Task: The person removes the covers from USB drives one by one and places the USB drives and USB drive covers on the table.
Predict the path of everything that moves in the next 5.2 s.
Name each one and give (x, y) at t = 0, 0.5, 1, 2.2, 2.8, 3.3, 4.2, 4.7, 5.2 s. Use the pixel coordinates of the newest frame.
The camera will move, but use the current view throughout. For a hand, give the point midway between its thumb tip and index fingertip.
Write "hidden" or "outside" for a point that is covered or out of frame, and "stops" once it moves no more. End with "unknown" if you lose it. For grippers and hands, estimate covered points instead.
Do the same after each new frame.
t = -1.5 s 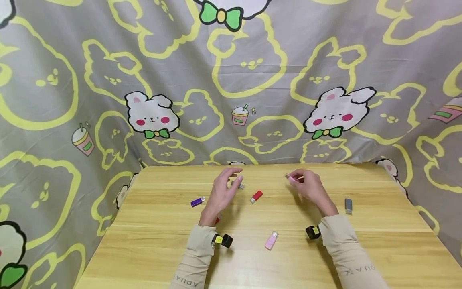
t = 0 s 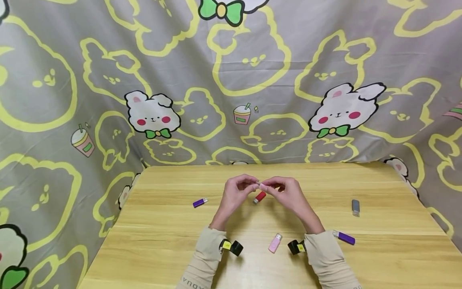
pink USB drive: (263, 186) (263, 187) (265, 187) (274, 181) stops
clear USB cover: (258, 185) (258, 186) (251, 183) (246, 185) (254, 183) (265, 180) stops
left hand: (259, 185) (259, 186) (250, 181) (248, 185) (257, 183) (267, 182) (264, 178) (242, 183) (234, 185)
right hand: (261, 187) (262, 189) (266, 188) (275, 178) (282, 175) (310, 183) (359, 190) (362, 201) (357, 201)

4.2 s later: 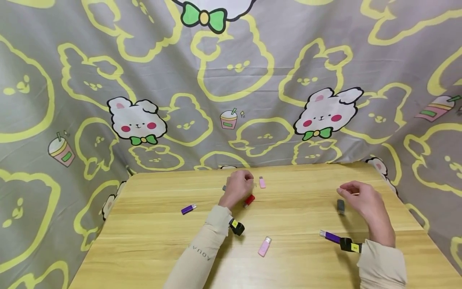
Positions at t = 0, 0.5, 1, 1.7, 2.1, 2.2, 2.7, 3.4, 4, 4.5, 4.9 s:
gray USB drive: (341, 206) (340, 207) (341, 201) (283, 190) (264, 196) (261, 197) (255, 198) (255, 200) (257, 202) (271, 192) (278, 179)
clear USB cover: (341, 213) hidden hidden (279, 199) (259, 197) (256, 198) (252, 198) (250, 200) (244, 198) (234, 194) (240, 197)
left hand: (252, 181) (230, 187) (222, 190) (237, 195) (248, 197) (251, 197) (253, 198) (253, 200) (245, 197) (236, 194) (242, 198)
right hand: (342, 191) (346, 200) (341, 201) (280, 190) (269, 195) (267, 195) (260, 199) (257, 203) (260, 203) (271, 192) (279, 180)

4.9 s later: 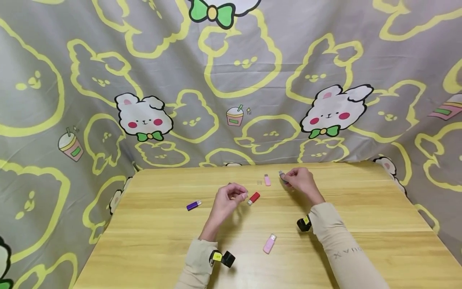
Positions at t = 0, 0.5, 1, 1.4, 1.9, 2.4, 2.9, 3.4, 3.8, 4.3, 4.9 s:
clear USB cover: (245, 195) (249, 196) (267, 179) (270, 179) (274, 180) (278, 180) (278, 180) (278, 180) (278, 180) hidden hidden
purple USB drive: (339, 237) (339, 237) (339, 237) (339, 237) (339, 237) (339, 237) (332, 234) (329, 229) (304, 204) (271, 188) (258, 190)
clear USB cover: (329, 232) (329, 232) (329, 232) (329, 232) (329, 232) (329, 232) (326, 231) (325, 228) (299, 202) (267, 186) (253, 190)
left hand: (247, 195) (252, 196) (269, 180) (280, 180) (279, 180) (262, 178) (221, 178) (215, 178) (222, 179) (235, 182) (252, 191)
right hand: (285, 179) (289, 180) (296, 176) (321, 190) (330, 200) (334, 228) (336, 234) (332, 231) (303, 208) (272, 192) (258, 192)

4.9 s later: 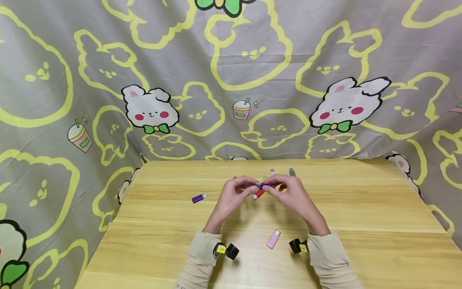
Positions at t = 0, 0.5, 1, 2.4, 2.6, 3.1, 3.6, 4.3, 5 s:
purple USB drive: (263, 186) (263, 187) (262, 190) (265, 179) (262, 175) (256, 175) stops
clear USB cover: (258, 185) (258, 187) (256, 190) (240, 183) (241, 185) (241, 185) (240, 184) (244, 175) (248, 176)
left hand: (258, 186) (258, 187) (258, 189) (241, 184) (244, 185) (243, 185) (243, 183) (246, 175) (250, 176)
right hand: (264, 188) (262, 190) (262, 195) (266, 180) (262, 176) (258, 174) (258, 172) (280, 172) (273, 178)

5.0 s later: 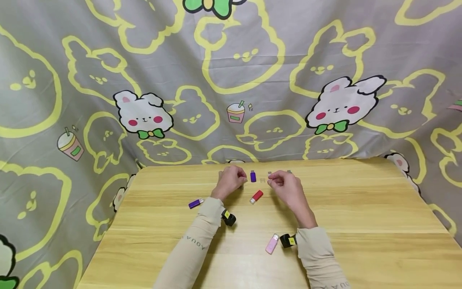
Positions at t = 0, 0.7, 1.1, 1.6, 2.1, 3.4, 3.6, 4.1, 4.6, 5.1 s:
red USB drive: (258, 195) (258, 194) (257, 198) (257, 201) (254, 195) (247, 197) (255, 196) (253, 187) (238, 176) (232, 178)
clear USB cover: (253, 201) (253, 200) (250, 201) (251, 202) (248, 194) (241, 197) (227, 190) (219, 188) (215, 186) (214, 186)
left hand: (247, 179) (218, 178) (211, 180) (214, 182) (225, 185) (243, 196) (232, 189) (221, 188) (217, 187) (215, 187)
right hand: (269, 181) (253, 196) (253, 202) (254, 204) (252, 199) (247, 200) (256, 199) (252, 191) (236, 172) (233, 173)

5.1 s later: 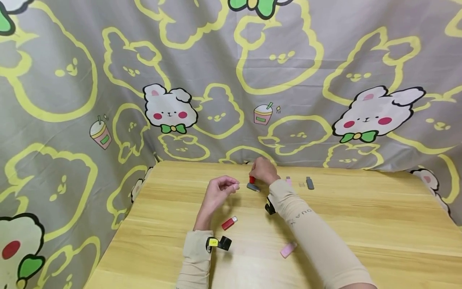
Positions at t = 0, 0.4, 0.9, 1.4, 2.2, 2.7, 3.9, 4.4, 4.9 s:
pink USB drive: (288, 250) (288, 250) (288, 250) (288, 250) (288, 250) (286, 249) (284, 192) (278, 190) (275, 195)
left hand: (237, 187) (239, 186) (240, 179) (244, 179) (241, 174) (241, 187) (269, 193) stops
right hand: (253, 175) (254, 175) (273, 178) (293, 201) (290, 237) (284, 255) (285, 193) (281, 190) (275, 195)

